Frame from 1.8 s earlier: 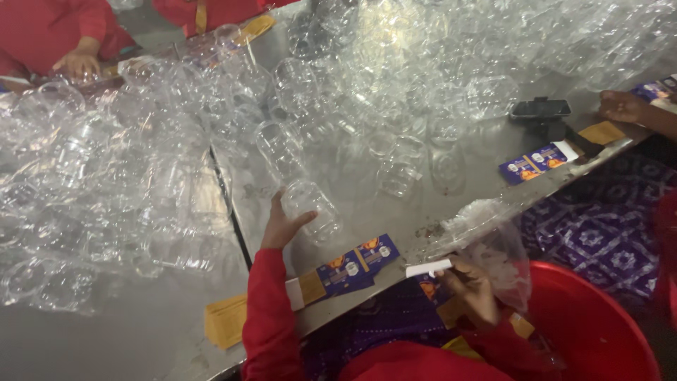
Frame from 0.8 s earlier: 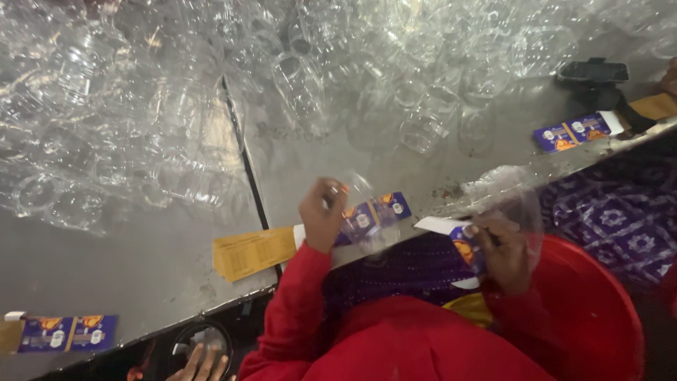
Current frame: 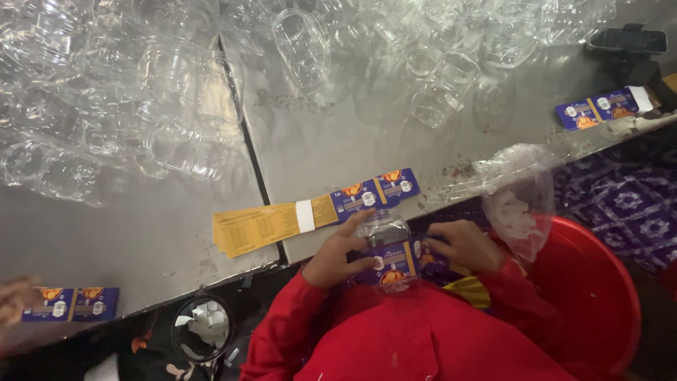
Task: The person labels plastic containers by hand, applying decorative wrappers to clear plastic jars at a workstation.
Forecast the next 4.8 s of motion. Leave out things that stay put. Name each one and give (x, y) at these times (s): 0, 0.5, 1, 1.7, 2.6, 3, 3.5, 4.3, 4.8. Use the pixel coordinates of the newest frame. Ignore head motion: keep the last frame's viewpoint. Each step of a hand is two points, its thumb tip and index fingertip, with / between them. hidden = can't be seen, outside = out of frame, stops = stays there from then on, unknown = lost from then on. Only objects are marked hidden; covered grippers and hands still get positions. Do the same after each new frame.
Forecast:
clear plastic jar: (387, 252) (389, 249) (373, 188) (408, 236) (590, 300) (590, 300) (590, 300) hidden hidden
purple and gold wrapper: (402, 261) (391, 235) (385, 198) (416, 237) (574, 294) (574, 294) (574, 294) hidden hidden
purple and gold wrapper: (315, 213) (315, 213) (315, 213) (315, 213) (315, 213) (344, 203) (450, 229) (411, 256) (368, 226)
left hand: (376, 266)/(369, 257) (363, 223)/(366, 209) (358, 220)/(348, 206) (406, 248)/(403, 237) (373, 207)/(374, 190) (370, 202)/(363, 203) (412, 238)/(410, 237) (399, 233)/(405, 214) (354, 198)/(352, 193)
right hand: (426, 242)/(430, 236) (412, 262)/(401, 212) (421, 240)/(412, 228) (413, 256)/(411, 205) (440, 245)/(439, 221) (437, 248)/(437, 224) (444, 217)/(441, 191) (420, 215)/(417, 211) (388, 273)/(382, 263)

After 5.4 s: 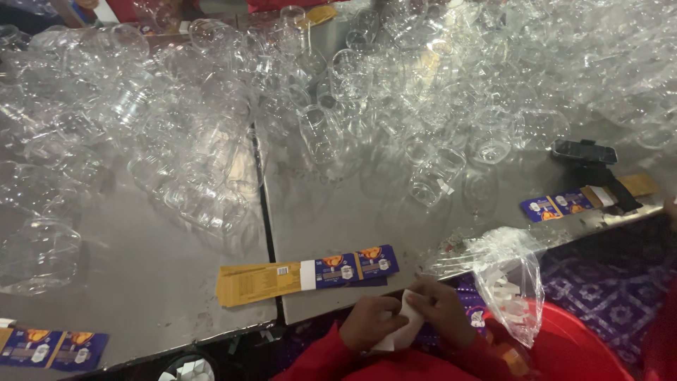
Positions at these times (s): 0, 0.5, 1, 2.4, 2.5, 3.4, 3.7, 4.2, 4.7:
purple and gold wrapper: (402, 326) (395, 315) (395, 317) (464, 273) (474, 267) (509, 278) (497, 278) (473, 274) (459, 283)
clear plastic jar: hidden hidden hidden hidden hidden (184, 161) (174, 183) (292, 259) (316, 284)
left hand: (405, 321)/(398, 316) (392, 306)/(391, 292) (387, 308)/(392, 292) (288, 222)/(280, 206) (251, 198)/(236, 183) (213, 166)/(181, 143) (218, 181)/(174, 159) (309, 266)/(277, 237) (324, 268)/(298, 244)
right hand: (410, 296)/(409, 296) (419, 282)/(413, 280) (422, 286)/(418, 289) (452, 253)/(448, 249) (477, 243)/(473, 239) (530, 249)/(524, 245) (507, 255)/(503, 253) (477, 258)/(474, 253) (462, 264)/(458, 261)

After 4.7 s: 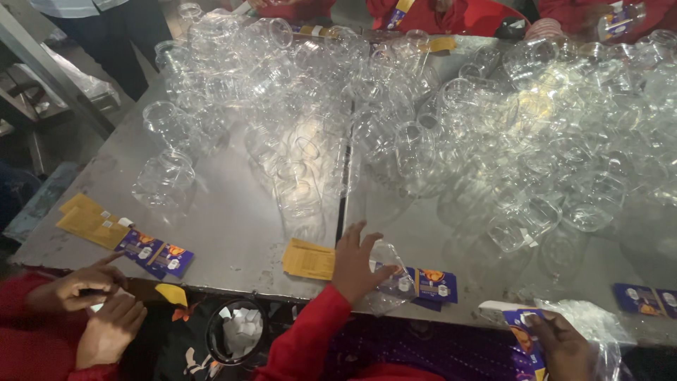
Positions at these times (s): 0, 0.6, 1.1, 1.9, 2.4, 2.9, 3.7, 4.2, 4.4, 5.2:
purple and gold wrapper: (523, 339) (519, 347) (512, 339) (539, 352) (449, 373) (424, 355) (428, 300) (435, 302) (441, 323) hidden
clear plastic jar: (383, 277) (402, 323) (401, 332) (413, 335) (415, 336) (411, 336) (426, 324) (423, 289) (429, 316) hidden
left hand: (394, 266)/(378, 236) (408, 289)/(404, 272) (415, 302)/(412, 289) (426, 338)/(405, 287) (403, 357)/(410, 341) (400, 343)/(394, 335) (397, 293)/(404, 286) (405, 308)/(400, 291) (413, 314)/(406, 305) (411, 291)/(418, 279)
right hand: (532, 321)/(528, 316) (529, 325)/(524, 317) (524, 326)/(518, 321) (553, 334)/(547, 333) (476, 371)/outside (448, 344)/(450, 345) (441, 340)/(437, 310) (456, 336)/(452, 319) (454, 326)/(459, 320) (523, 364)/(532, 344)

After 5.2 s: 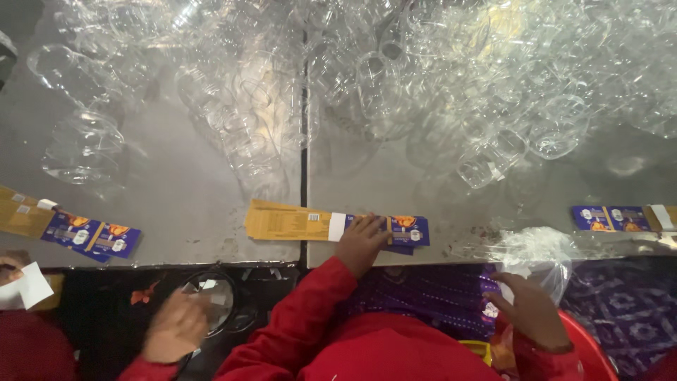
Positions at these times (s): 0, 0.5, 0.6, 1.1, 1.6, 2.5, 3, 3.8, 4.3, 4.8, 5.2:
purple and gold wrapper: (336, 226) (340, 223) (362, 217) (423, 283) (419, 297) (404, 276) (362, 261) (404, 294) (389, 267) (469, 305) (481, 295)
left hand: (380, 241)/(386, 229) (380, 231)/(375, 231) (381, 215)/(377, 218) (434, 296)/(427, 293) (421, 285)/(429, 271) (400, 267)/(397, 260) (288, 208)/(292, 201) (407, 280)/(412, 270) (385, 262)/(384, 250) (455, 295)/(469, 290) (328, 159)/(317, 141)
right hand: (486, 293)/(494, 273) (471, 289)/(476, 266) (465, 292)/(470, 268) (476, 267)/(471, 262) (437, 279)/(435, 265) (488, 246)/(478, 250) (439, 279)/(438, 285) (421, 272)/(423, 267) (529, 268)/(529, 261) (469, 266)/(466, 257) (485, 282)/(479, 280)

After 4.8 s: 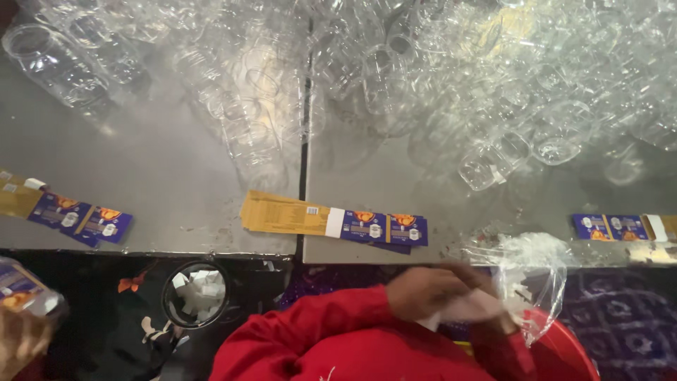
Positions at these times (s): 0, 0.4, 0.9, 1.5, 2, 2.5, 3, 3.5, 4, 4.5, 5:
purple and gold wrapper: (465, 307) (478, 297) (553, 291) (443, 309) (404, 304) (400, 261) (411, 258) (428, 291) hidden hidden hidden
clear plastic jar: (257, 159) (257, 159) (315, 177) (389, 282) (393, 286) (397, 281) (400, 246) (422, 281) (486, 327) (558, 379) (558, 379)
purple and gold wrapper: (335, 222) (335, 222) (335, 222) (335, 222) (335, 222) (335, 222) (335, 222) (335, 222) (335, 222) (390, 216) (442, 298)
left hand: (452, 296)/(467, 292) (331, 153)/(320, 133) (313, 187)/(277, 152) (388, 318)/(391, 256) (372, 300)/(359, 283) (371, 247)/(376, 239) (383, 258)/(375, 256) (416, 289)/(405, 280) (387, 247)/(389, 231) (391, 220)/(385, 225) (435, 303)/(427, 296)
right hand: (467, 268)/(465, 258) (483, 285)/(477, 283) (567, 279)/(570, 274) (460, 303)/(457, 306) (423, 288)/(428, 283) (407, 296)/(405, 268) (431, 286)/(429, 272) (425, 288)/(440, 249) (476, 299)/(483, 284) (446, 299)/(449, 276) (473, 279)/(470, 273)

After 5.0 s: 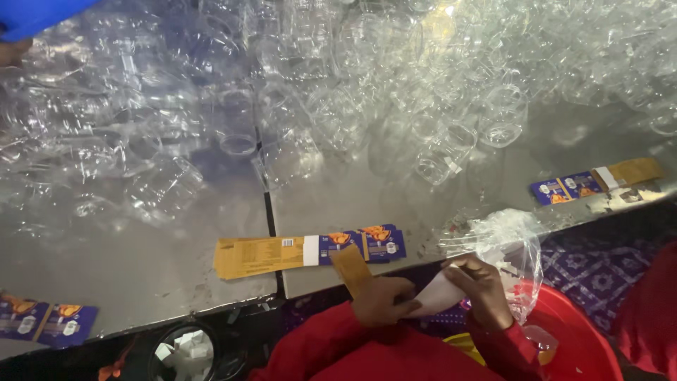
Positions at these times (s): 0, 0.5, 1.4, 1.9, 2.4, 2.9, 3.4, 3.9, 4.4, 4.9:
purple and gold wrapper: (418, 302) (397, 303) (389, 287) (382, 285) (384, 277) (355, 250) (388, 307) (378, 294) (361, 274) (318, 234)
left hand: (416, 306)/(408, 301) (408, 284)/(411, 267) (394, 272)/(397, 253) (386, 266)/(388, 250) (386, 262)/(388, 249) (319, 218)/(311, 210) (392, 296)/(392, 290) (387, 273)/(395, 258) (365, 258)/(372, 242) (314, 217)/(317, 203)
right hand: (446, 272)/(443, 267) (418, 279)/(417, 268) (445, 258)/(443, 250) (454, 247)/(453, 251) (448, 249)/(440, 244) (393, 310)/(386, 306) (401, 279)/(401, 279) (404, 265)/(404, 251) (417, 254)/(411, 248) (422, 262)/(419, 253)

